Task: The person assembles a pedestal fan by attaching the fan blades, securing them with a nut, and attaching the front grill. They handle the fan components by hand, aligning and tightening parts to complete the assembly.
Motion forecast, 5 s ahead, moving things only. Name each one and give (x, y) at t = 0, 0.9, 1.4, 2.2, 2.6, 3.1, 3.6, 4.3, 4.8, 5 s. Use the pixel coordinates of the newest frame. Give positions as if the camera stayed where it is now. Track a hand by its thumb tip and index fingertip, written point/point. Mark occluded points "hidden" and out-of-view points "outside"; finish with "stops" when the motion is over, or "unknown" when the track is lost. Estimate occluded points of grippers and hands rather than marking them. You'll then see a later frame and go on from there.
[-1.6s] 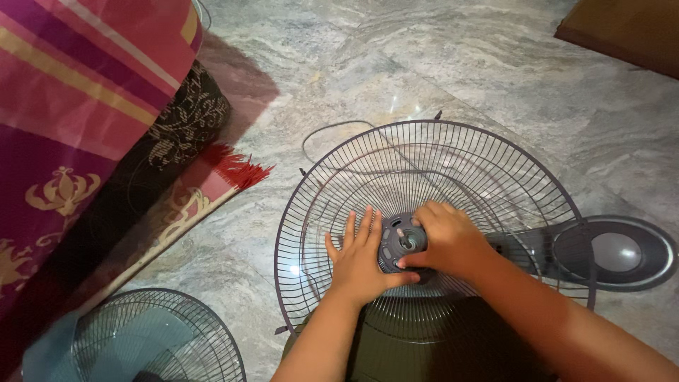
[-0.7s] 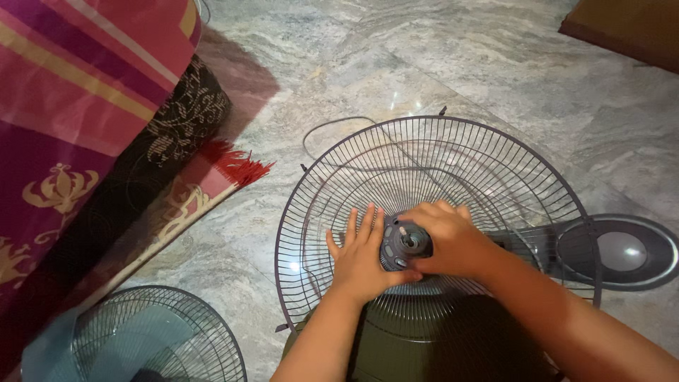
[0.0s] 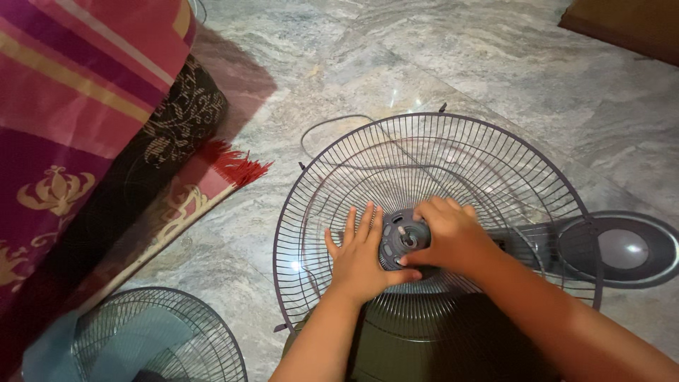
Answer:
right hand: (409, 265)/(413, 220) (412, 271)/(405, 222) (412, 269)/(401, 220) (412, 263)/(403, 221) (414, 264)/(403, 215) (410, 264)/(406, 216) (412, 264)/(406, 215) (410, 264)/(409, 220) (405, 263)/(401, 206) (415, 264)/(397, 210)

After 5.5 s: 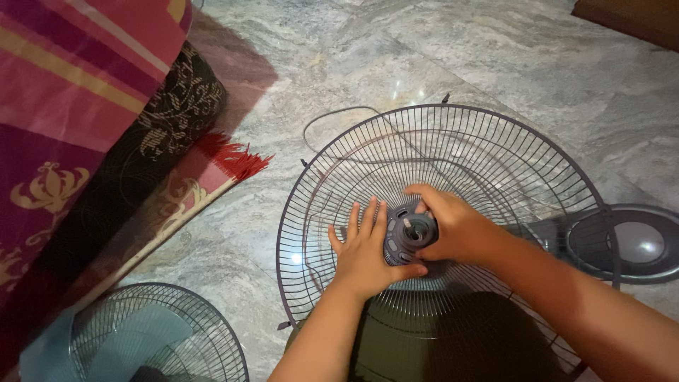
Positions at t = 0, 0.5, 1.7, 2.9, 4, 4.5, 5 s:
grey plastic locking ring nut: (418, 229) (415, 229) (408, 222) (408, 222) (403, 216) (351, 219) (298, 234)
rear wire fan grille with clips: (422, 229) (423, 230) (408, 225) (401, 225) (412, 226) (391, 127) (391, 127)
left hand: (426, 281)/(380, 205) (425, 280)/(380, 204) (419, 272)/(377, 196) (415, 271)/(373, 197) (408, 259)/(383, 204) (329, 231)/(336, 216) (284, 244)/(291, 229)
right hand: (424, 261)/(405, 196) (412, 261)/(403, 189) (417, 255)/(399, 189) (410, 252)/(391, 183) (400, 247)/(394, 196) (349, 259)/(338, 198) (299, 280)/(281, 213)

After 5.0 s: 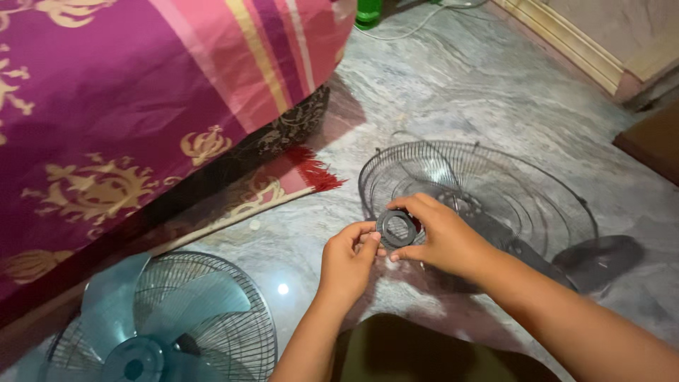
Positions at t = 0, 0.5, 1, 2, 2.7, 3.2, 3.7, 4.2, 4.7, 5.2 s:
grey plastic locking ring nut: (396, 228) (330, 240) (296, 265) (289, 261) (290, 270) stops
rear wire fan grille with clips: (467, 212) (467, 212) (467, 212) (467, 212) (467, 212) (495, 173) (506, 169) (473, 185) (382, 276) (265, 315)
left hand: (377, 234)/(382, 227) (315, 246)/(319, 243) (284, 273)/(284, 263) (286, 276)/(274, 258) (375, 239)/(357, 227) (399, 229)/(380, 227) (400, 236)/(390, 220) (368, 258)/(350, 239) (303, 338)/(280, 305) (235, 381)/(214, 359)
right hand: (392, 262)/(391, 208) (334, 266)/(328, 221) (302, 280)/(298, 252) (298, 268)/(296, 246) (434, 267)/(432, 257) (537, 232)/(521, 236) (514, 241)/(516, 229) (498, 259)/(506, 240) (456, 319)/(457, 286) (382, 324)/(380, 305)

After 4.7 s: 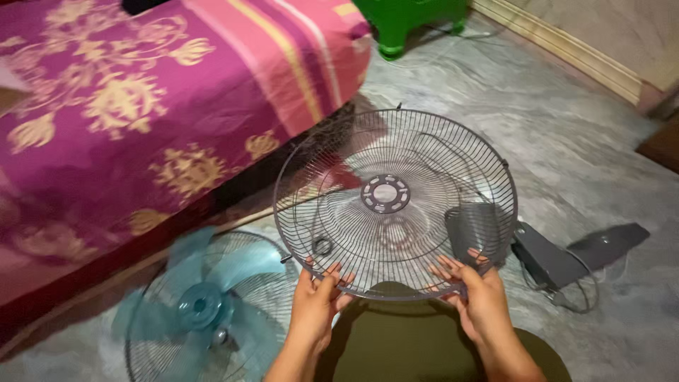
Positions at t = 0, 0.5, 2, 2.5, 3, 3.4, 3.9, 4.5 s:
rear wire fan grille with clips: (388, 196) (325, 225) (329, 234) (331, 229) (331, 227) (328, 223) (325, 214) (325, 214)
grey fan motor with stand: (483, 233) (483, 233) (483, 233) (483, 233) (483, 233) (483, 233) (463, 238) (454, 243)
left hand: (333, 275)/(315, 255) (280, 309)/(263, 297) (294, 300)/(245, 292) (339, 283)/(327, 244) (338, 289)/(329, 244) (365, 261)/(342, 228) (450, 228)/(433, 204) (437, 205)/(425, 221)
right hand: (459, 271)/(462, 250) (397, 276)/(397, 265) (386, 268)/(418, 241) (339, 276)/(343, 245) (344, 280)/(344, 248) (384, 225)/(380, 192) (455, 212)/(455, 191) (471, 231)/(468, 221)

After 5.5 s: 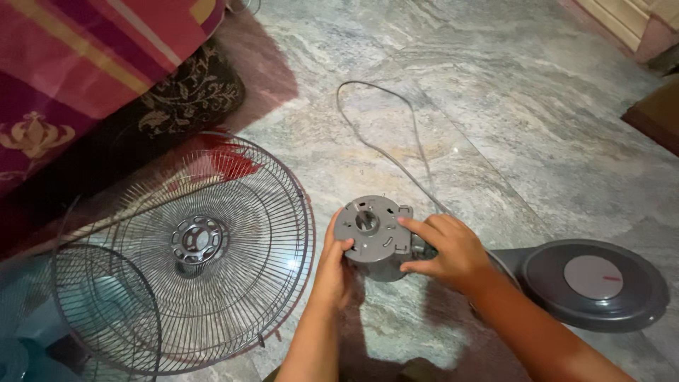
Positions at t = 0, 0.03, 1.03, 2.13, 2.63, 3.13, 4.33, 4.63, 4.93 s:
grey fan motor with stand: (379, 236) (378, 236) (379, 256) (373, 257) (373, 257) (374, 258) (380, 261) (379, 262) (372, 265)
left hand: (349, 243)/(344, 207) (348, 245)/(344, 208) (341, 239)/(346, 230) (338, 238)/(342, 230) (338, 237)/(344, 230) (339, 237)/(344, 230) (349, 236)/(352, 226) (353, 228)/(360, 218) (342, 204)/(350, 199)
right hand: (404, 273)/(400, 218) (404, 274)/(400, 219) (406, 297)/(402, 242) (373, 245)/(369, 235) (369, 238)/(370, 230) (370, 235)/(373, 220) (403, 196)/(400, 195) (394, 186)/(392, 183) (388, 198)/(381, 197)

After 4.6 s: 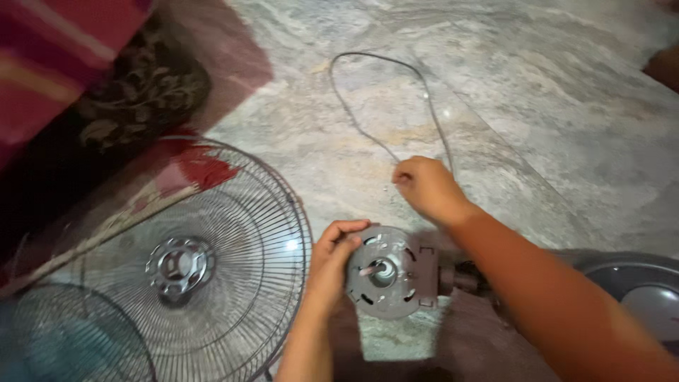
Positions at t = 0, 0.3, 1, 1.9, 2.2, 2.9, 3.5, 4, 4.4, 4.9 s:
grey fan motor with stand: (392, 273) (384, 277) (384, 277) (389, 280) (382, 266) (380, 256) (379, 254) (379, 256) stops
left hand: (357, 237)/(365, 224) (341, 206)/(349, 198) (365, 197)/(372, 189) (363, 287)/(379, 255) (399, 331)/(357, 240) (390, 320)/(346, 231) (388, 318)/(344, 229) (389, 318)/(346, 229) (389, 325)/(346, 229) (382, 315)/(347, 230)
right hand: (400, 180)/(396, 177) (392, 192)/(384, 192) (378, 193)/(379, 189) (399, 285)/(396, 271) (394, 290)/(393, 277) (400, 286)/(399, 276) (403, 286)/(393, 273) (402, 274)/(397, 255) (401, 276)/(398, 256) (400, 252)/(397, 242)

